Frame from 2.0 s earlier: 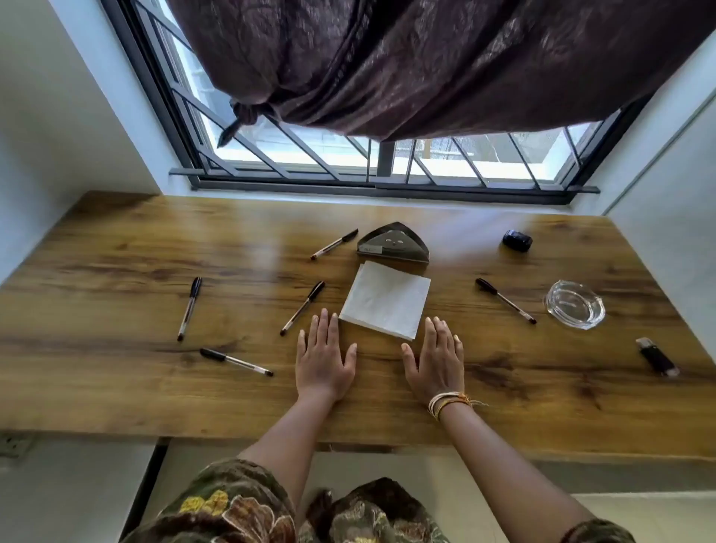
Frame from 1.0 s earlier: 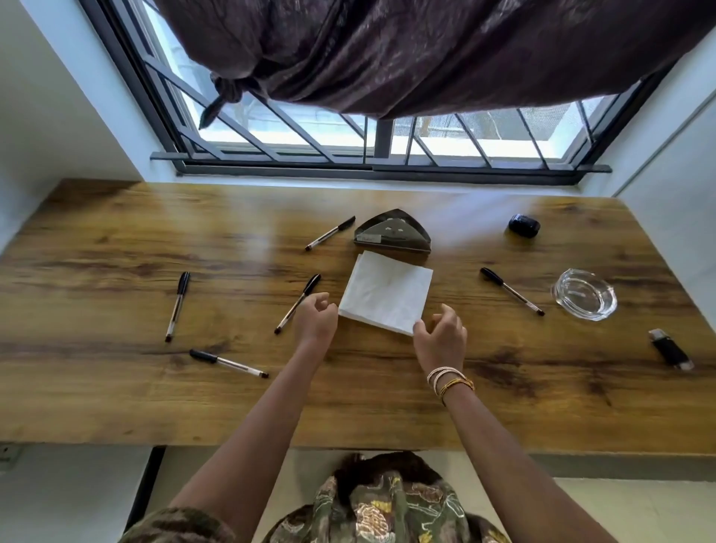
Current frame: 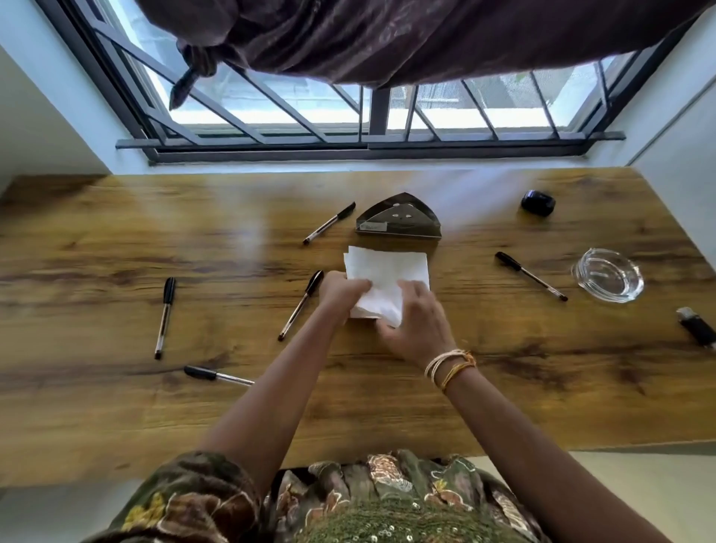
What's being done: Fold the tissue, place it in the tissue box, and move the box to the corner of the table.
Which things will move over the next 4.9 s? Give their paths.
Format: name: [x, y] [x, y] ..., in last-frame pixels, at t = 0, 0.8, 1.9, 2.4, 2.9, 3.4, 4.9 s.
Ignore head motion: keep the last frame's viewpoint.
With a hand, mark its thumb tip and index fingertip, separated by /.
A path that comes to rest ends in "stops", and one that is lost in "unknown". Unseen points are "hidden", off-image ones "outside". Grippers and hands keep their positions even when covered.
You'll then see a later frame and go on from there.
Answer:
white paper tissue: [387, 280] [400, 250] [375, 288] [372, 279] [402, 239] [406, 180] [400, 212]
left hand: [372, 284]/[363, 289] [358, 254]/[357, 260] [356, 267]/[366, 280] [374, 279]/[359, 277] [381, 240]/[372, 231] [379, 190]/[369, 182] [373, 225]/[366, 210]
right hand: [379, 319]/[399, 280] [407, 265]/[415, 252] [399, 320]/[383, 297] [376, 329]/[383, 278] [420, 250]/[419, 237] [435, 183]/[431, 169] [419, 233]/[431, 217]

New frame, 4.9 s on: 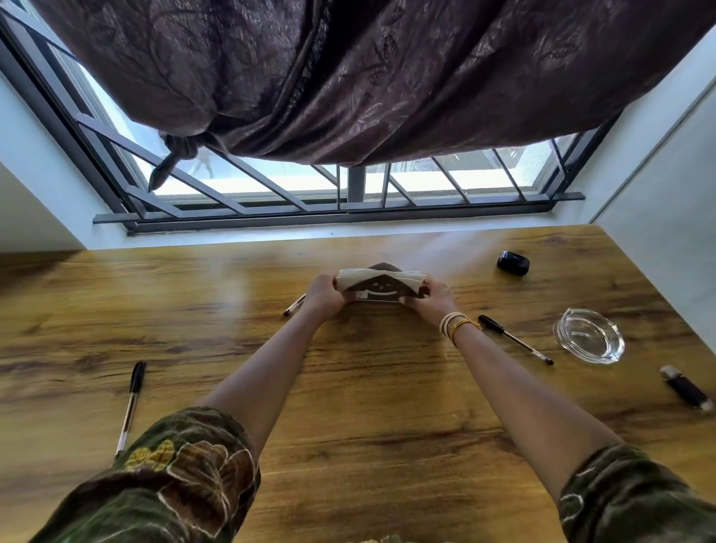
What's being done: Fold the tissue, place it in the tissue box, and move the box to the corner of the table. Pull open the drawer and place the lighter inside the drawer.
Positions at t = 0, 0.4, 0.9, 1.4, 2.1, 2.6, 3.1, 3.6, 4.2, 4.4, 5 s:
white paper tissue: [380, 280] [379, 278] [344, 291] [179, 324] outside outside outside outside outside stops
metal tissue holder: [381, 288] [379, 284] [347, 298] [185, 335] outside outside outside outside outside stops
left hand: [355, 294]/[347, 278] [358, 292]/[346, 282] [324, 313]/[315, 306] [161, 359]/[154, 365] outside outside outside outside [22, 368]/outside [66, 390]/[52, 375] [261, 502]/[263, 468]
right hand: [401, 300]/[411, 282] [401, 297]/[413, 297] [373, 302]/[378, 293] [223, 315]/[241, 298] [34, 358]/[36, 342] [70, 340]/[81, 345] [75, 345]/[76, 346] [73, 350]/[75, 344] [136, 361]/[125, 348] [184, 378]/[173, 361] [362, 476]/[354, 449]

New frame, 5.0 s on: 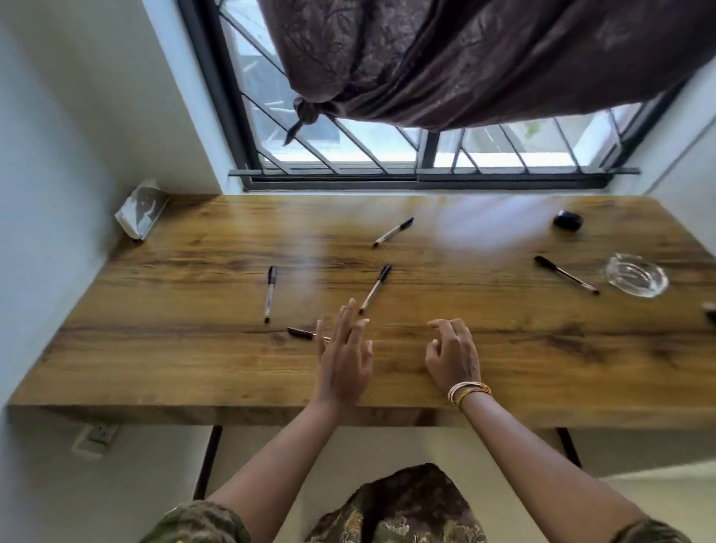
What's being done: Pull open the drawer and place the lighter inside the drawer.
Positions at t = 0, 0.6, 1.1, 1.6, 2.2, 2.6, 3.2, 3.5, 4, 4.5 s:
wooden drawer: hidden [624, 423] [634, 425] [602, 460] [601, 491] [614, 511] [625, 539] [620, 524] [587, 521] [587, 521]
left hand: [372, 348]/[373, 328] [473, 392]/[467, 357] [484, 403]/[468, 353] [484, 404]/[469, 355] outside/[608, 540] outside outside outside outside outside
right hand: [441, 349]/[434, 332] [546, 455]/[524, 440] [568, 422]/[517, 409] [588, 497]/[536, 480] outside outside outside outside outside outside

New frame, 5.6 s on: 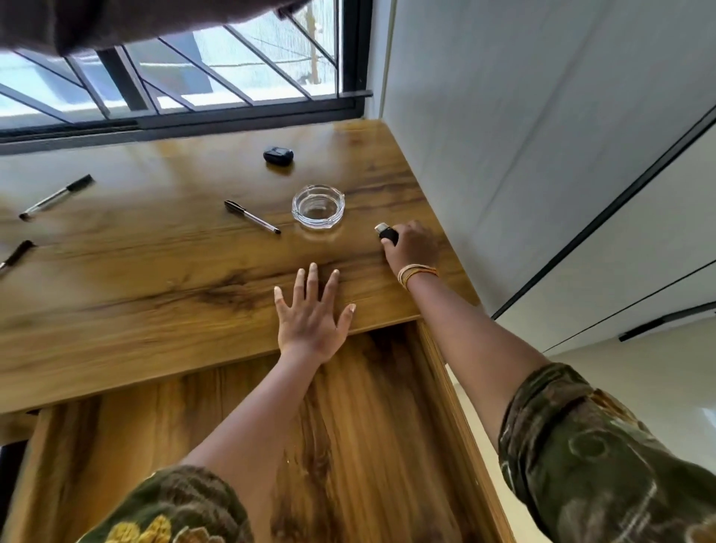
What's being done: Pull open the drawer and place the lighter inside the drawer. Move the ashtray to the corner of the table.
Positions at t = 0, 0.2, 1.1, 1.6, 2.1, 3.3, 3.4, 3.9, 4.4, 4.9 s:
black lighter: [388, 234] [390, 238] [384, 375] [372, 357] [370, 363] stops
left hand: [351, 304]/[332, 269] [350, 303]/[331, 269] [331, 374]/[324, 306] [320, 383]/[321, 306] [308, 411]/[308, 346] outside outside [31, 296]/[43, 258] [172, 223]/[179, 196] [181, 224]/[188, 195]
right hand: [385, 240]/[395, 232] [381, 251]/[395, 242] [375, 381]/[389, 369] [360, 366]/[381, 351] [336, 461]/[376, 444] [73, 448]/[94, 419] [64, 406]/[76, 388] [100, 279]/[107, 277] [259, 204]/[295, 207] [318, 217]/[342, 222]

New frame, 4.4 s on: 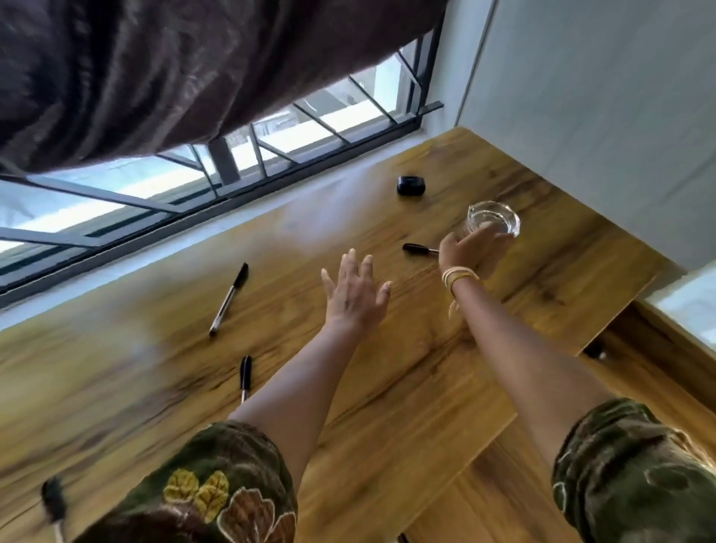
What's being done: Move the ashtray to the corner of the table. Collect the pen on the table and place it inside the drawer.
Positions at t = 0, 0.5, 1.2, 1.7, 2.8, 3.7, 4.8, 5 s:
glass ashtray: [493, 221] [487, 221] [196, 364] outside outside outside stops
black-capped ballpoint pen: [56, 515] [56, 515] [56, 515] [56, 515] [56, 515] [56, 515] [13, 528] [7, 535]
left hand: [388, 283]/[368, 255] [386, 282]/[370, 251] [167, 375]/[168, 366] outside outside outside outside/[3, 509] outside
right hand: [459, 237]/[492, 230] [497, 233]/[506, 232] [208, 354]/[202, 336] outside outside outside outside outside

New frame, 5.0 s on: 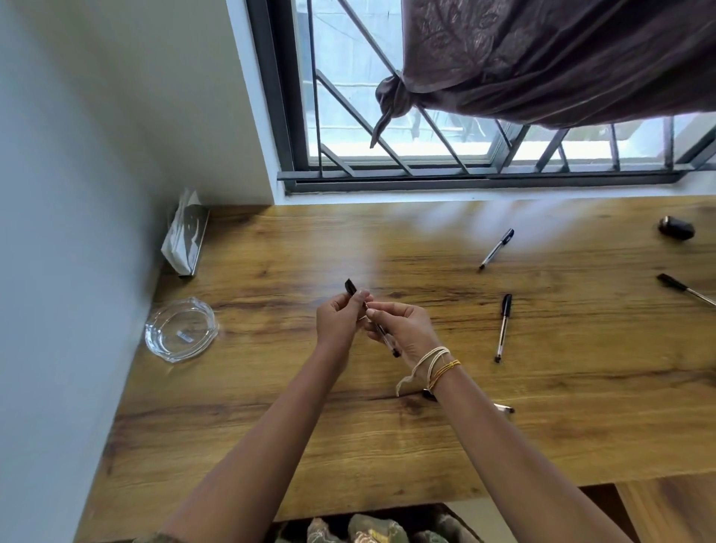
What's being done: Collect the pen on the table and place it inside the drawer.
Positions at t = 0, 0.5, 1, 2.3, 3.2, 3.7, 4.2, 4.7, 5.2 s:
black-capped ballpoint pen: [373, 318] [372, 350] [390, 392] [449, 410] [427, 320] [417, 303] [410, 305] [406, 301] [405, 301]
black-capped ballpoint pen: [492, 406] [492, 406] [455, 406] [472, 412] [442, 316] [429, 297] [421, 297] [417, 293] [418, 290]
black-capped ballpoint pen: [502, 327] [502, 327] [502, 327] [502, 327] [497, 324] [432, 296] [424, 292] [417, 290] [420, 285]
black-capped ballpoint pen: [497, 249] [497, 249] [497, 249] [497, 249] [497, 249] [497, 249] [497, 249] [496, 249] [452, 254]
left hand: [363, 293]/[370, 299] [364, 324]/[371, 331] [389, 367]/[390, 369] [455, 387]/[456, 384] [432, 298]/[433, 300] [419, 282]/[423, 281] [418, 282]/[417, 281] stops
right hand: [369, 315]/[367, 311] [436, 348]/[433, 342] [457, 411]/[457, 390] [480, 388]/[486, 388] [484, 313]/[488, 320] [423, 289]/[430, 292] [417, 289]/[424, 287] [487, 251]/[512, 246] [455, 268]/[455, 265]

